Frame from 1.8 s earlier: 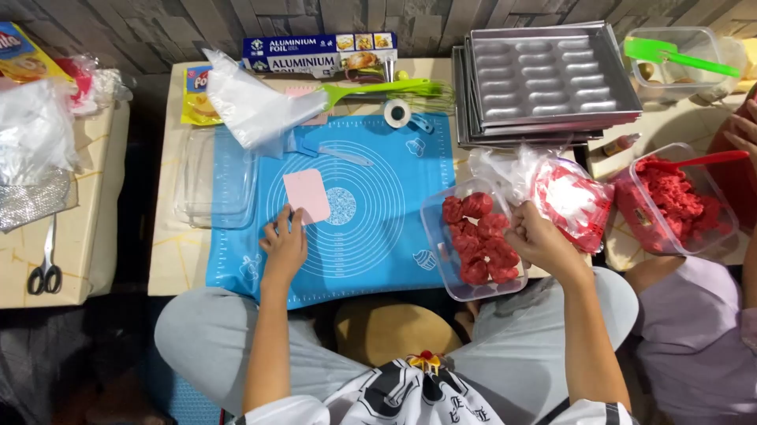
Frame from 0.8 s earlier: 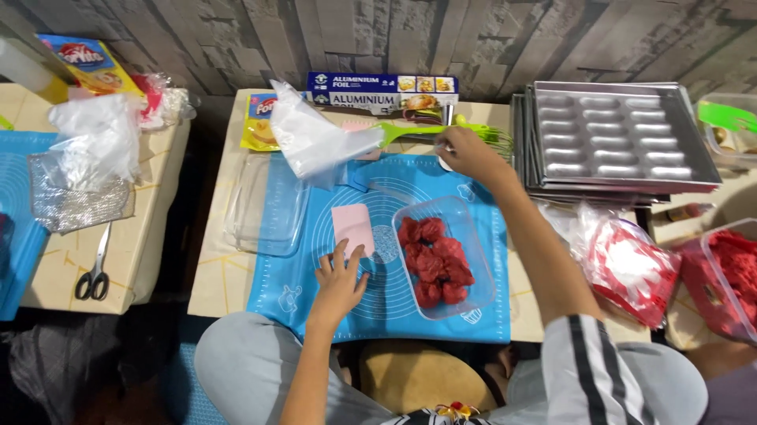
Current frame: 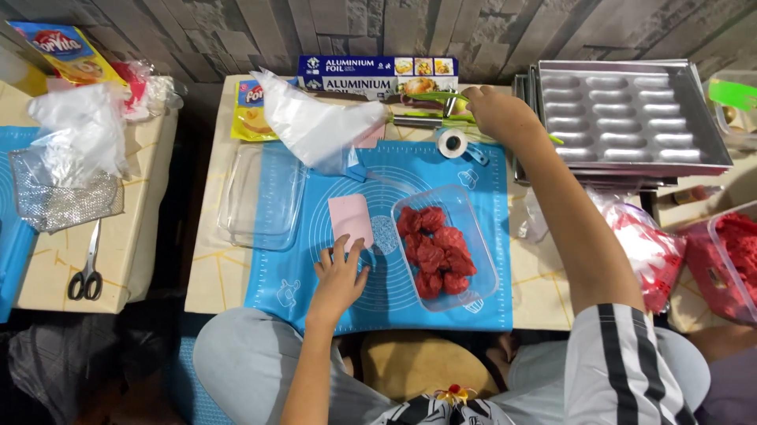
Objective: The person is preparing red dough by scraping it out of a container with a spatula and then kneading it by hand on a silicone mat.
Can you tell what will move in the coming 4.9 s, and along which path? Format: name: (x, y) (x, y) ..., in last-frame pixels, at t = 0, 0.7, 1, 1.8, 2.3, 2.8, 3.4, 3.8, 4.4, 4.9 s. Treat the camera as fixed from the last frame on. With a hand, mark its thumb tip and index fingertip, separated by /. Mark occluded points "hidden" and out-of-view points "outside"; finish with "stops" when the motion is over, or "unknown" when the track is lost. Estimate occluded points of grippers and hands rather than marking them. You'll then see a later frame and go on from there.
green slotted spatula: (494, 119) (502, 101) (498, 106) (505, 126) stops
small blue spatula with clear handle: (378, 178) (378, 178) (378, 178) (395, 174) (467, 216) (430, 236) (432, 238) (439, 223) (421, 221) (427, 211)
left hand: (365, 267)/(361, 244) (367, 278)/(364, 256) (368, 279)/(365, 257) (373, 282)/(369, 258) (414, 285)/(400, 249) (430, 285)/(403, 239) stops
right hand: (470, 102)/(473, 95) (506, 110)/(509, 101) (488, 126)/(499, 89) (400, 174)/(402, 168) (469, 210)/(481, 210) (453, 238)/(438, 233) (453, 238)/(433, 237) (450, 225)/(444, 214) (439, 217)/(432, 217) (435, 211)/(435, 205)

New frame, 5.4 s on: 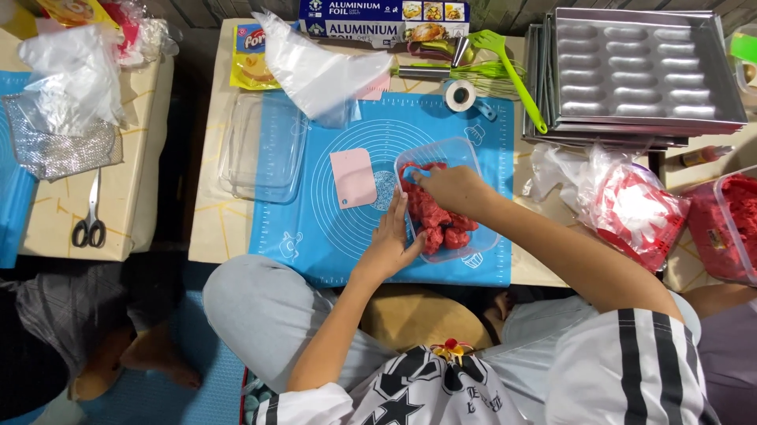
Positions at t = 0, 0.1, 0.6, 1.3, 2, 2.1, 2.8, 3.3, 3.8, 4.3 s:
right hand: (436, 185)/(417, 173) (440, 185)/(420, 174) (423, 181)/(419, 177) (420, 189)/(409, 184) (410, 185)/(412, 186) (415, 186)/(416, 185) (418, 181)/(408, 175) (412, 183)/(414, 181) (426, 166)/(423, 163) (416, 177)/(425, 182)

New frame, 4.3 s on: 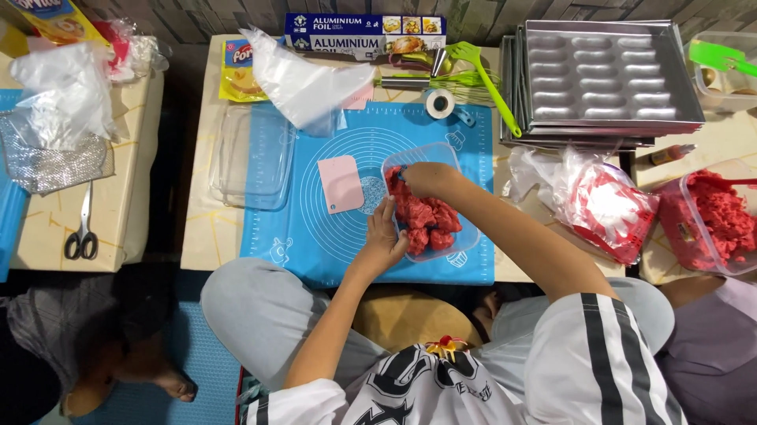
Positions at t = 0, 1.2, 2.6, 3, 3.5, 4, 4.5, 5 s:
small blue spatula with clear handle: (403, 175) (397, 175) (399, 178) (398, 175) (402, 175) (397, 176) (410, 173) (427, 175)
right hand: (407, 181)/(416, 185) (408, 187)/(401, 178) (404, 190)/(394, 181) (404, 186)/(396, 182) (410, 185)/(401, 176) (404, 187)/(394, 177) (412, 178)/(405, 176) (435, 185)/(442, 191)

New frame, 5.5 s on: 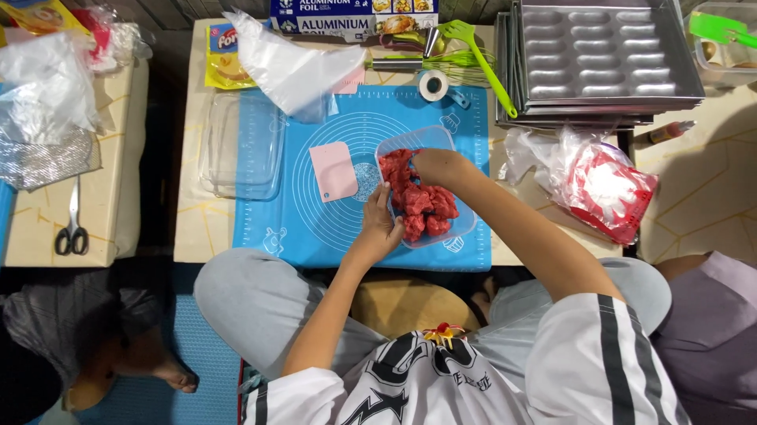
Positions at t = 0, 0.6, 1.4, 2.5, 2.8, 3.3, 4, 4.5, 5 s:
green slotted spatula: (481, 63) (481, 63) (481, 63) (481, 63) (481, 63) (481, 63) (481, 63) (466, 52) (513, 35)
small blue spatula with clear handle: (416, 172) (419, 172) (399, 176) (427, 171) (424, 170) (426, 165) (466, 113) (471, 132) (471, 132)
right hand: (418, 173)/(427, 177) (434, 169)/(441, 173) (426, 177)/(423, 170) (447, 183)/(450, 180) (435, 178)/(440, 181) (433, 177)/(439, 184) (467, 128)/(463, 118) (472, 80)/(468, 55) (529, 54)/(520, 24)

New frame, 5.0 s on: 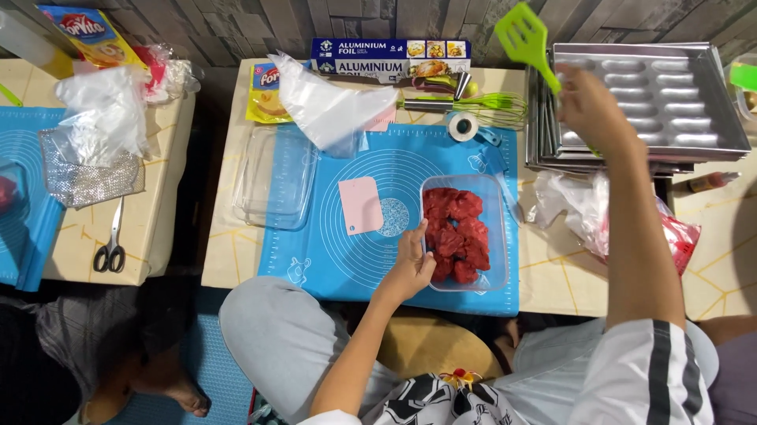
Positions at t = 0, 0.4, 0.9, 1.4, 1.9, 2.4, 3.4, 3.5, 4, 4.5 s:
green slotted spatula: (554, 85) (567, 214) (543, 216) (546, 233) (542, 226) (511, 207) (553, 196) (550, 193) (497, 196) (491, 198)
right hand: (567, 101)/(558, 70) (555, 218)/(546, 208) (493, 226)/(504, 215) (500, 221)/(487, 204) (484, 229)/(488, 207) (464, 222)/(465, 206) (487, 205)/(493, 185) (490, 205)/(494, 189) (476, 212)/(461, 189) (458, 213)/(462, 189)

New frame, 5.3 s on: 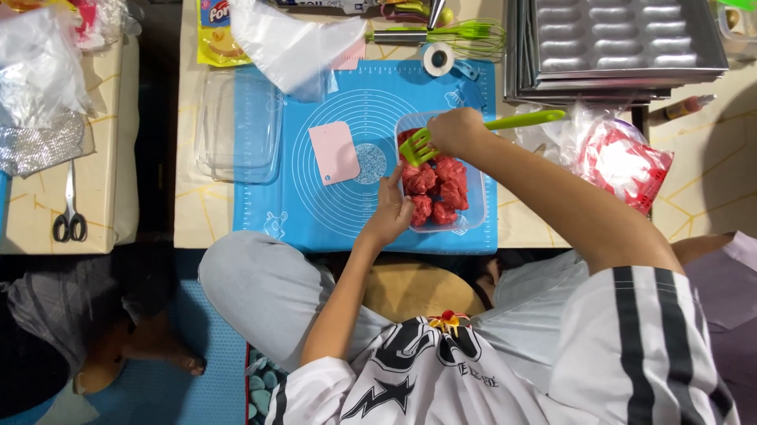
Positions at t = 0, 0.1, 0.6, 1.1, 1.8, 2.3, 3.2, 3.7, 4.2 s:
green slotted spatula: (478, 129) (470, 130) (495, 132) (486, 145) (437, 127) (463, 148) (469, 155) (466, 156) (490, 103)
right hand: (434, 144)/(444, 130) (432, 143)/(443, 134) (445, 144)/(459, 136) (447, 169)/(451, 156) (430, 145)/(432, 148) (442, 149)/(423, 142) (450, 158)/(453, 164) (438, 162)/(442, 161) (460, 126)/(470, 132)

